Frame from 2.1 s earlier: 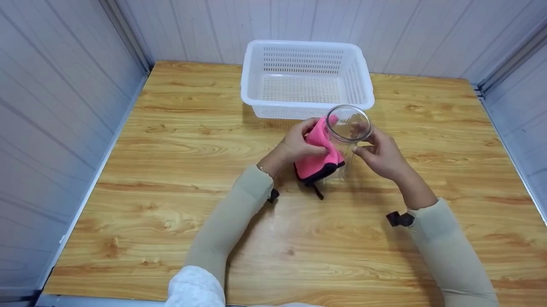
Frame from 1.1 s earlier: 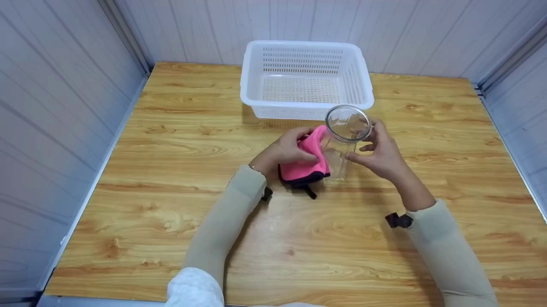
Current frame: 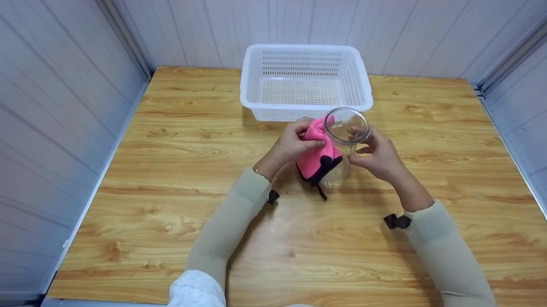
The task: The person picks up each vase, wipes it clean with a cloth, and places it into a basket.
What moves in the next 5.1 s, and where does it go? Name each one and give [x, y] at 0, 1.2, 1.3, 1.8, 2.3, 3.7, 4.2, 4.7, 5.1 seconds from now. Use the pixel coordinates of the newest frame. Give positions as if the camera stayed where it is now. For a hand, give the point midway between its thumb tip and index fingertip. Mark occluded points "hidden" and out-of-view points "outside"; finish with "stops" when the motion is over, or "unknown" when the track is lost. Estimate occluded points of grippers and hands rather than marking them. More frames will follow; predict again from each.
pink cloth with black trim: [319, 154] [304, 166] [304, 166] [311, 159] [316, 151] [305, 162] [306, 163] [317, 154] [320, 154]
left hand: [322, 133] [310, 152] [311, 153] [317, 138] [323, 126] [313, 145] [311, 144] [319, 130] [326, 134]

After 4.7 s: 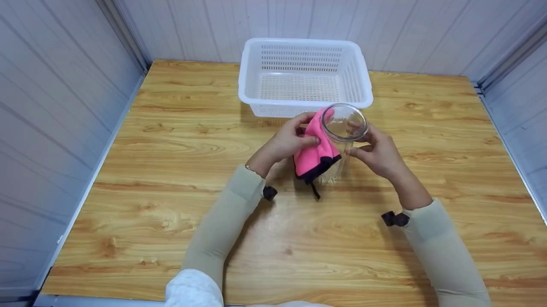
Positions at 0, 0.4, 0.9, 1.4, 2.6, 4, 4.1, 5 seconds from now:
pink cloth with black trim: [316, 151] [319, 151] [318, 153] [309, 160] [318, 152] [304, 160] [303, 161] [312, 150]
left hand: [318, 127] [325, 131] [323, 136] [317, 143] [324, 131] [313, 143] [313, 144] [318, 129]

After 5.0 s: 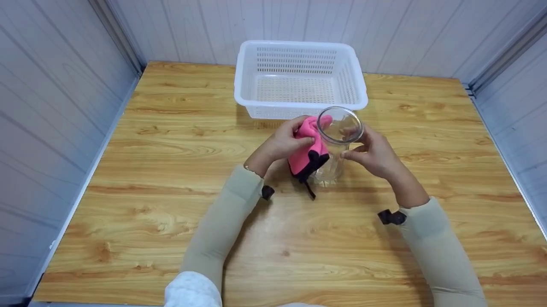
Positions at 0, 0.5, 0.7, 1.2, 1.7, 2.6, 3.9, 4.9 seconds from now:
pink cloth with black trim: [309, 151] [307, 154] [304, 158] [299, 162] [296, 162] [308, 149] [298, 161] [310, 151]
left hand: [314, 130] [314, 134] [314, 139] [309, 146] [306, 145] [315, 128] [304, 149] [317, 130]

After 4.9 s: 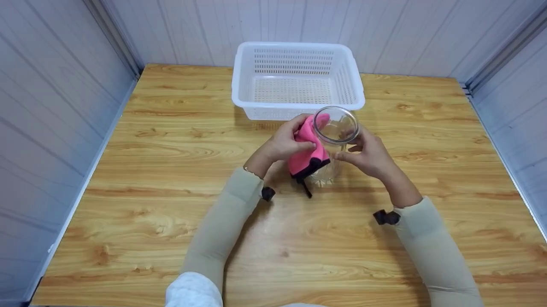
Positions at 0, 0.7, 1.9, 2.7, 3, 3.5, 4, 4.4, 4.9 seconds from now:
pink cloth with black trim: [309, 152] [304, 157] [305, 151] [298, 157] [295, 159] [296, 161] [305, 154] [310, 152] [301, 160]
left hand: [315, 131] [313, 139] [311, 132] [304, 139] [302, 144] [304, 146] [312, 133] [317, 132] [310, 143]

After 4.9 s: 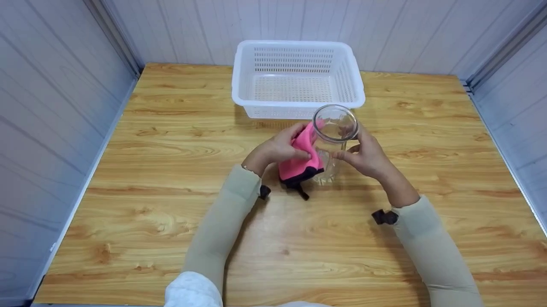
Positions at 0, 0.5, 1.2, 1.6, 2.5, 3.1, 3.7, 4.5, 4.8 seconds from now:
pink cloth with black trim: [302, 159] [299, 158] [305, 144] [305, 146] [300, 156] [296, 159] [301, 155] [309, 147] [306, 150]
left hand: [310, 141] [307, 136] [307, 120] [311, 130] [308, 143] [305, 146] [308, 137] [312, 129] [310, 131]

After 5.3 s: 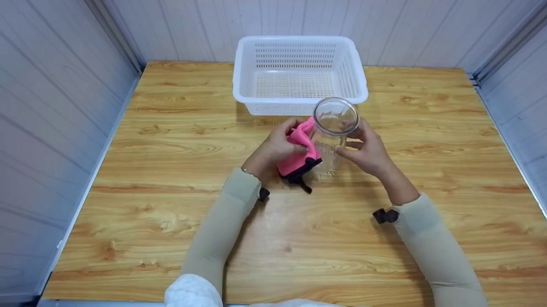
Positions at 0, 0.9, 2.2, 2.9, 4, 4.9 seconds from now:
pink cloth with black trim: [299, 154] [302, 151] [308, 144] [311, 147] [311, 142] [297, 157]
left hand: [306, 137] [308, 130] [315, 125] [313, 124] [317, 124] [307, 144]

